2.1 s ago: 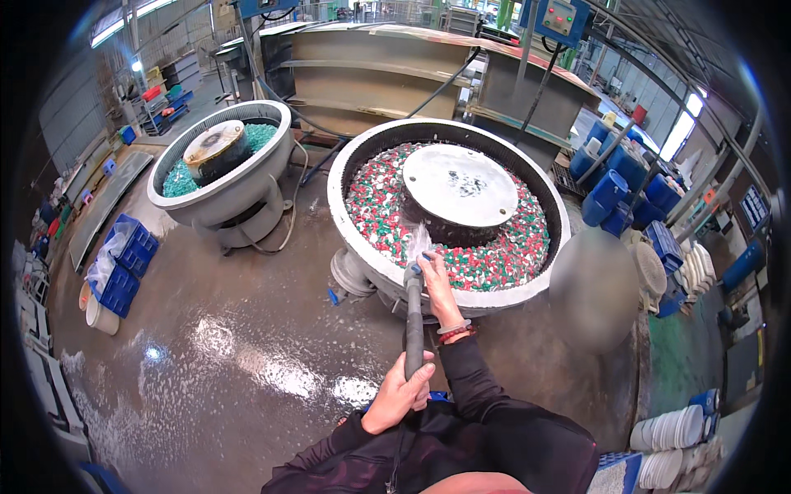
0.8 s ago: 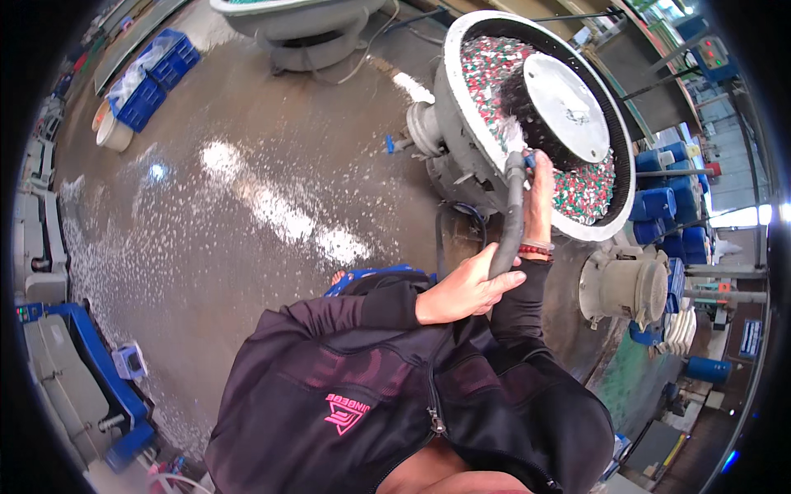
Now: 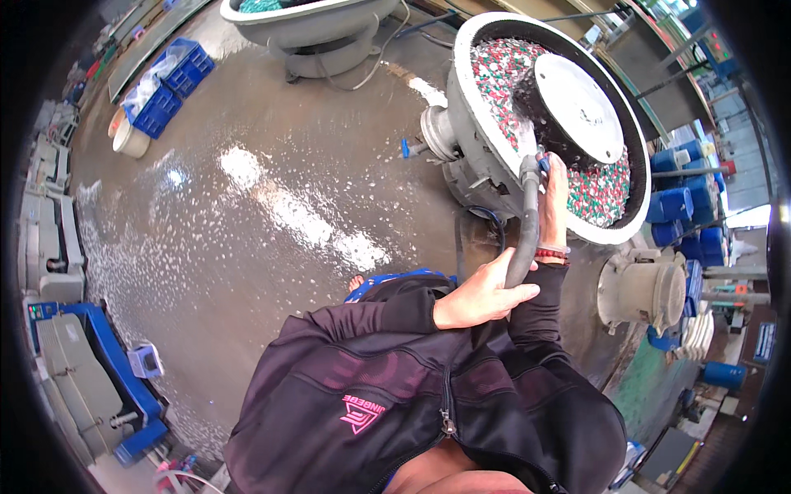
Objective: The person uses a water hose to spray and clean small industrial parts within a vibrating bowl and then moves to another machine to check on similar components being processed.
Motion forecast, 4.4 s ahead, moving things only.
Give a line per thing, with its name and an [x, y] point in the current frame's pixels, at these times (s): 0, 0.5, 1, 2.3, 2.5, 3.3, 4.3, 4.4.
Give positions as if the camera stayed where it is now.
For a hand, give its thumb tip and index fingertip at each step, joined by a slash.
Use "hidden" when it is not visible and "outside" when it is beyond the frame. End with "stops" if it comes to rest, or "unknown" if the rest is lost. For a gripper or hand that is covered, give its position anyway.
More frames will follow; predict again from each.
left hand: [537, 291]/[537, 268] [541, 286]/[537, 267] [531, 280]/[531, 261] [528, 275]/[528, 258] [532, 277]/[532, 260] [545, 288]/[543, 274] [538, 290]/[535, 271] unknown
right hand: [555, 159]/[550, 152] [554, 163]/[553, 155] [551, 157]/[547, 150] [547, 156]/[544, 152] [549, 162]/[544, 158] [572, 185]/[567, 179] [568, 177]/[556, 165] [570, 180]/[557, 167]

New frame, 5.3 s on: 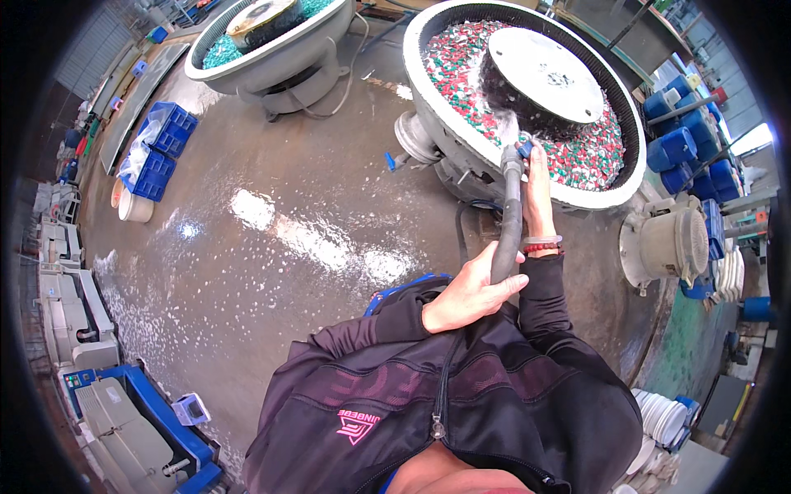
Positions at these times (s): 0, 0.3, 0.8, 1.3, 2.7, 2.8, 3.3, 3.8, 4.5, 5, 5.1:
grey water hose with blue valve: [512, 212] [515, 214] [516, 216] [528, 222] [521, 209] [520, 207] [512, 212] [528, 235] [516, 209] [521, 218] [524, 221]
left hand: [525, 281]/[522, 261] [529, 286]/[525, 265] [529, 287]/[527, 268] [542, 294]/[538, 273] [537, 276]/[530, 255] [536, 278]/[529, 256] [525, 289]/[521, 263] [530, 309]/[530, 286] [526, 274]/[527, 272] [530, 277]/[531, 273] [532, 285]/[532, 279]
right hand: [539, 148]/[528, 141] [533, 148]/[530, 142] [534, 144]/[536, 140] [543, 157]/[545, 155] [529, 139]/[520, 132] [524, 140]/[518, 130] [520, 146]/[513, 137] [552, 168]/[541, 163] [529, 144]/[518, 137] [543, 153]/[530, 145] [556, 156]/[537, 149]

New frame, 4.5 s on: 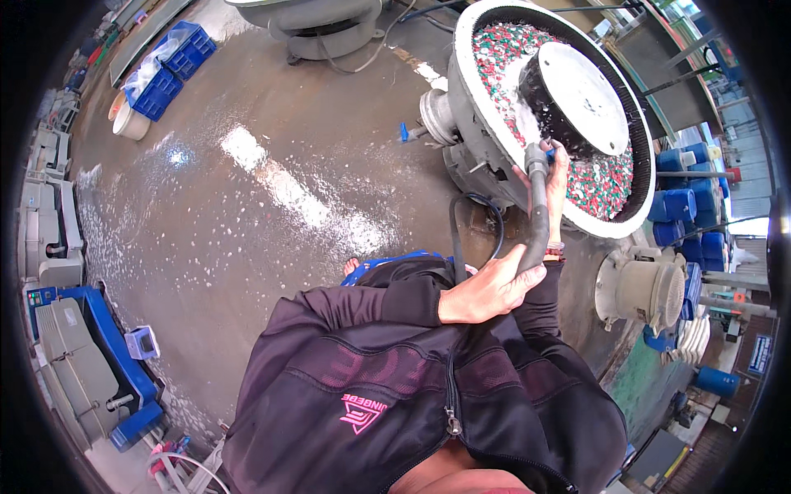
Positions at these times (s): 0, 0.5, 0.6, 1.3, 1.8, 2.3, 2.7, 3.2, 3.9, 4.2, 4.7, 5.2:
grey water hose with blue valve: [539, 210] [541, 219] [543, 224] [545, 225] [548, 229] [552, 234] [536, 213] [538, 222] [550, 230] [538, 213] [537, 217] [548, 238]
left hand: [542, 273]/[537, 272] [544, 277]/[541, 274] [544, 285]/[541, 280] [548, 286]/[537, 285] [547, 289]/[543, 286] [551, 294]/[545, 287] [541, 289]/[540, 265] unknown
right hand: [564, 154]/[553, 144] [575, 166]/[562, 155] [585, 173]/[566, 161] [571, 172]/[568, 160] [586, 178]/[573, 168] [580, 183]/[579, 174] [552, 153]/[557, 140] [561, 163]/[567, 150] [565, 189]/[577, 170] [557, 157]/[556, 147] [558, 159]/[562, 153] [574, 185]/[577, 181]

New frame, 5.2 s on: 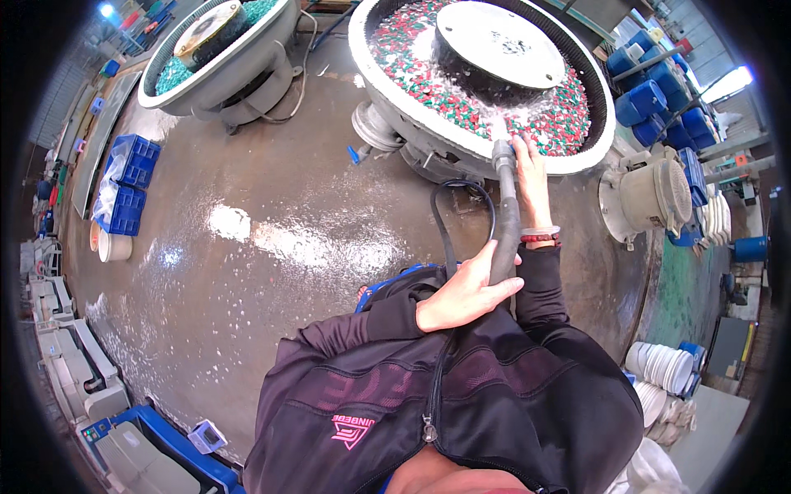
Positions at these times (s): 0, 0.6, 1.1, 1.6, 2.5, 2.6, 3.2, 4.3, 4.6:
grey water hose with blue valve: [509, 210] [507, 201] [495, 186] [480, 187] [222, 374] [224, 394] [256, 483] outside outside
left hand: [522, 281]/[518, 260] [519, 277]/[515, 255] [518, 259]/[508, 238] [514, 257]/[498, 237] [232, 392]/[233, 382] [228, 404]/[229, 395] [227, 477]/[229, 477] outside outside
right hand: [518, 142]/[523, 134] [517, 135]/[521, 127] [494, 122]/[495, 104] [476, 129]/[462, 114] [182, 354]/[197, 364] [182, 376]/[197, 385] outside/[277, 493] outside outside

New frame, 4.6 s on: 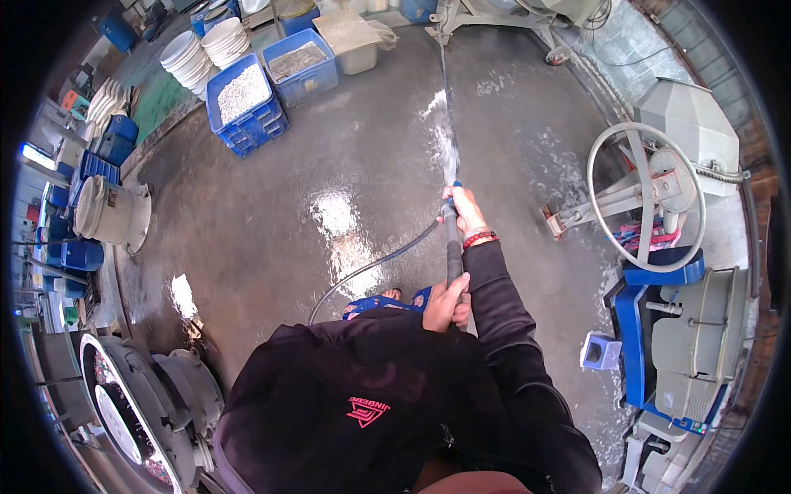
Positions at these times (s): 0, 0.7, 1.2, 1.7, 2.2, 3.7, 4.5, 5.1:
grey water hose with blue valve: [454, 247] [499, 134] [532, 116] [533, 80] [526, 85] [602, 260] [634, 288] [661, 297]
left hand: [465, 275]/[465, 289] [531, 160]/[525, 156] [552, 132]/[547, 129] [547, 95]/[545, 93] [536, 79]/[532, 78] [600, 272]/[599, 271] [638, 299]/[637, 297] [668, 312]/[666, 310]
right hand: [446, 191]/[448, 192] [476, 99]/[474, 102] [521, 90]/[519, 93] [530, 63]/[530, 65] [526, 79]/[524, 83] [613, 260]/[613, 260] [637, 286]/[635, 285] [661, 288]/[656, 289]

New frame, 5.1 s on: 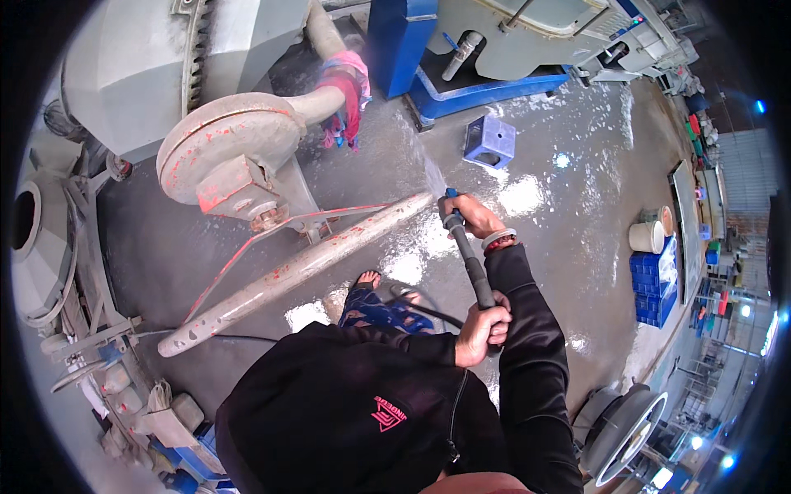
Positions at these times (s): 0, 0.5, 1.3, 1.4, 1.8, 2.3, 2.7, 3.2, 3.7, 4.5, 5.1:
grey water hose with blue valve: [471, 262] [490, 261] [474, 269] [473, 260] [504, 262] [577, 266] [597, 233] [616, 199] [639, 223] [660, 210] [666, 171]
left hand: [508, 315]/[503, 309] [531, 289]/[528, 286] [510, 287]/[507, 284] [509, 283]/[507, 280] [533, 284]/[529, 281] [598, 292]/[595, 289] [616, 262]/[613, 260] [633, 209]/[630, 209] [651, 232]/[650, 230] [665, 235]/[665, 234] [675, 189]/[675, 190]
right hand: [450, 203]/[448, 212] [458, 220]/[459, 226] [435, 230]/[427, 226] [437, 224]/[432, 221] [482, 236]/[479, 235] [567, 233]/[563, 232] [588, 200]/[583, 198] [607, 181]/[604, 183] [635, 212]/[632, 213] [655, 189]/[652, 188] [659, 153]/[656, 154]

